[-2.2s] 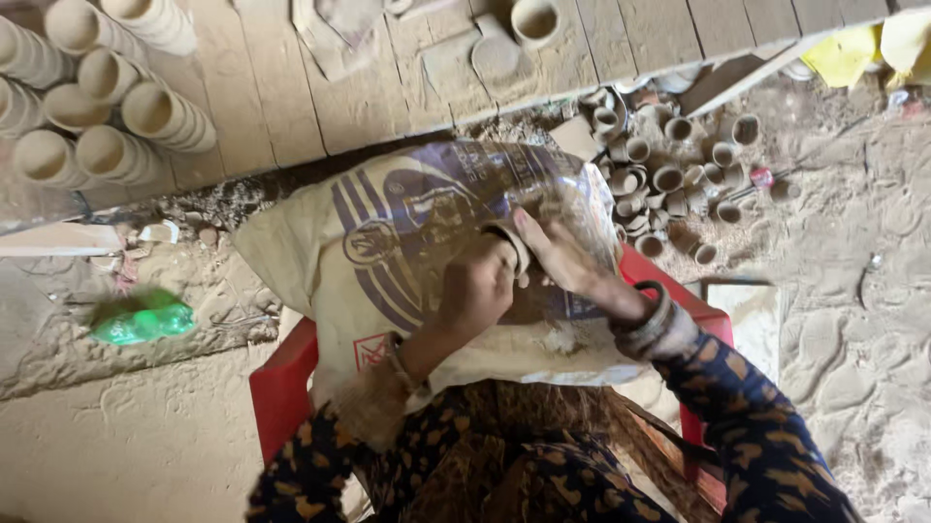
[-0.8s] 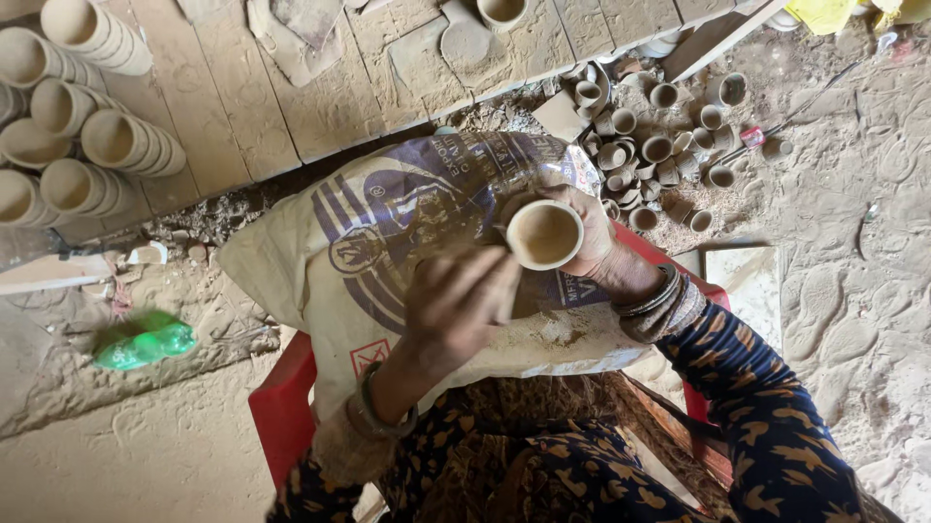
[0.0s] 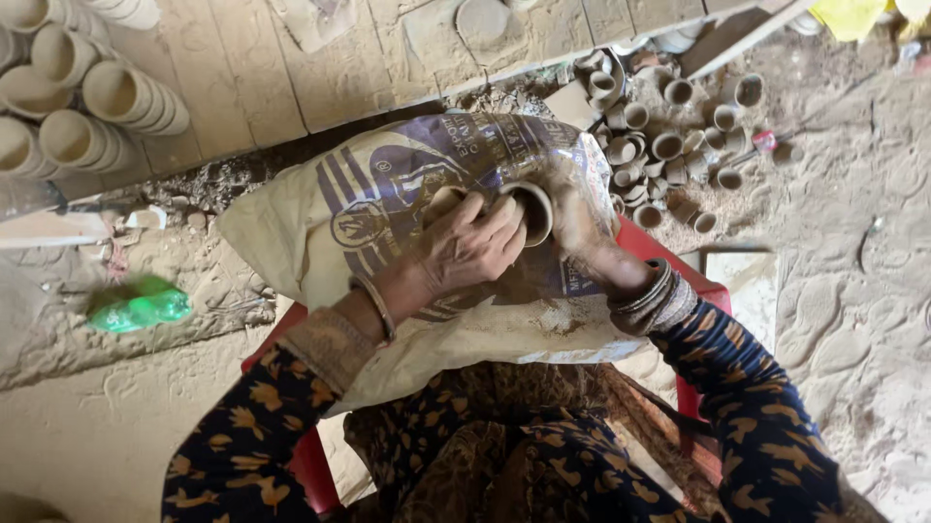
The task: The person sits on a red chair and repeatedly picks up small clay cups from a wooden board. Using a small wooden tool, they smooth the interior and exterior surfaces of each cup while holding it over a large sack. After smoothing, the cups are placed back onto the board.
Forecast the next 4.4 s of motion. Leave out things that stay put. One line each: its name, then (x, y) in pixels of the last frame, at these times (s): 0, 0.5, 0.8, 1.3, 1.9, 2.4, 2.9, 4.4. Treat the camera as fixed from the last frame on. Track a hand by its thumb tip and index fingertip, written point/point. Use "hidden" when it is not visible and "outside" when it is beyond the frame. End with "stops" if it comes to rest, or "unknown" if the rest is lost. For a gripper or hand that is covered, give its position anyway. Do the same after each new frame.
small clay cup: (528, 214) (564, 212) (559, 222) (544, 219) (544, 203) (568, 216) (539, 220) (533, 228)
flat beige smoothing tool: (448, 203) (472, 226) (460, 249) (550, 256) (552, 243) (488, 237) (541, 258) (536, 261)
left hand: (538, 223)/(533, 222) (476, 235)/(483, 226) (476, 257)/(478, 241) (554, 248)/(559, 227) (551, 239)/(552, 221) (499, 238)/(512, 230) (550, 246)/(550, 222) (538, 243)/(531, 239)
right hand: (530, 199)/(522, 180) (547, 224)/(538, 192) (573, 170)/(526, 204) (548, 190)/(519, 196) (547, 191)/(539, 178) (576, 199)/(538, 199) (537, 199)/(522, 193) (532, 194)/(523, 174)

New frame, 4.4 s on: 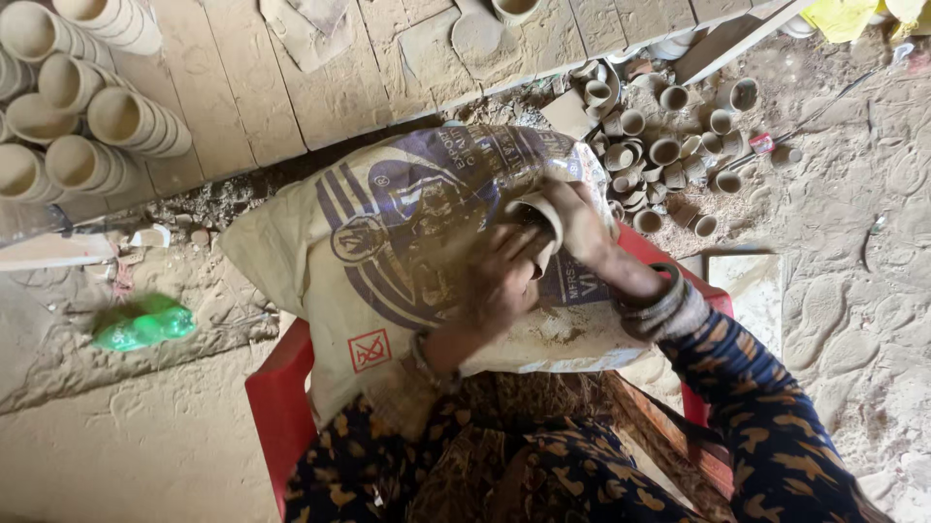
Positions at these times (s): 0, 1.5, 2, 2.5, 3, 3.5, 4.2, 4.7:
small clay cup: (537, 224) (524, 234) (555, 211) (558, 216) (538, 225) (555, 216) (535, 224) (531, 234)
flat beige smoothing tool: (540, 257) (508, 266) (529, 233) (470, 257) (542, 266) (530, 248) (538, 260) (501, 257)
left hand: (542, 240)/(535, 235) (529, 233)/(525, 227) (524, 245)/(533, 238) (491, 253)/(491, 238) (542, 245)/(542, 237) (543, 262)/(550, 253) (546, 240)/(543, 221) (515, 235)/(510, 223)
right hand: (536, 190)/(527, 170) (524, 211)/(516, 188) (535, 241)/(527, 201) (573, 172)/(528, 190) (535, 201)/(531, 188) (540, 210)/(533, 197) (536, 192)/(525, 183) (528, 211)/(520, 187)

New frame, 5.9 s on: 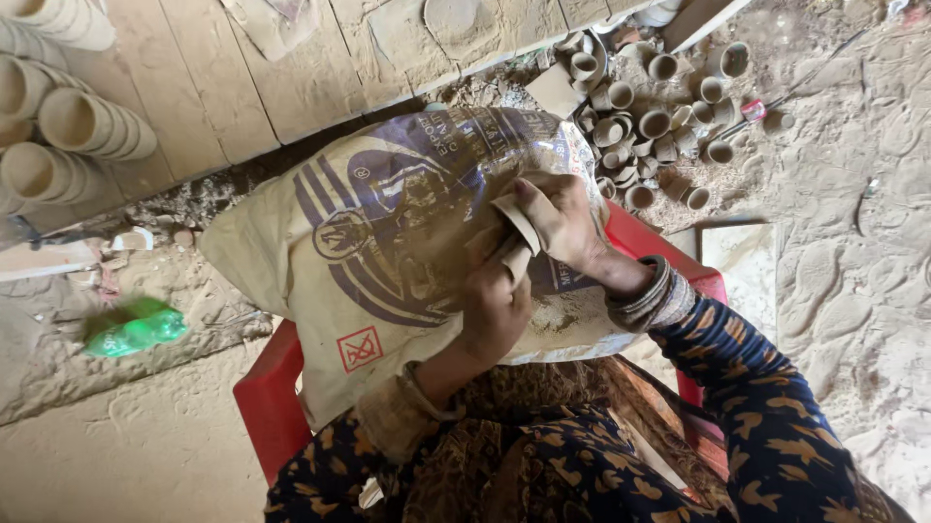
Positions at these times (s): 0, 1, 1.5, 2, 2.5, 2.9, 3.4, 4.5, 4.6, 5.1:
small clay cup: (524, 219) (514, 209) (565, 188) (490, 184) (470, 221) (490, 213) (552, 209) (504, 246) (485, 261) (513, 254)
flat beige smoothing tool: (515, 259) (502, 246) (413, 248) (404, 228) (449, 250) (430, 250) (390, 234) (473, 229) (466, 234) (483, 233)
left hand: (524, 255)/(524, 244) (511, 255)/(512, 242) (403, 251)/(407, 228) (398, 226)/(408, 199) (398, 235)/(414, 205) (403, 247)/(411, 208) (392, 276)/(388, 227) (479, 225)/(480, 197) (471, 209)/(491, 195) (479, 223)/(487, 200)
right hand: (523, 188)/(506, 185) (505, 187)/(497, 170) (594, 144)/(523, 193) (481, 225)/(469, 201) (500, 243)/(484, 204) (500, 232)/(481, 195) (562, 157)/(517, 194) (490, 244)/(490, 237) (479, 247)/(484, 230) (498, 254)/(499, 246)

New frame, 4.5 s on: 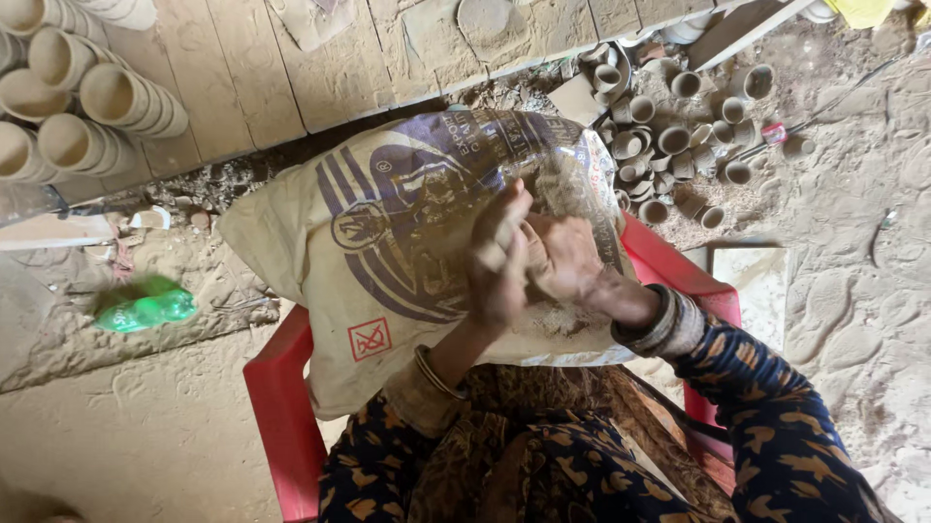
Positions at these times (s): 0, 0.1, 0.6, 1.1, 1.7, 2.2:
small clay cup: (528, 247) (508, 260) (536, 254) (515, 242) (485, 223) (501, 228)
flat beige smoothing tool: (502, 225) (493, 231) (512, 230) (487, 237) (456, 247) (446, 238)
left hand: (509, 222)/(510, 196) (501, 206)/(520, 195) (510, 219)/(518, 198) (557, 257)/(553, 222) (432, 209)/(460, 179) (414, 229)/(455, 180)
right hand: (515, 243)/(514, 237) (505, 245)/(509, 230) (523, 252)/(522, 246) (534, 249)/(517, 244) (504, 260)/(502, 192) (515, 259)/(522, 184)

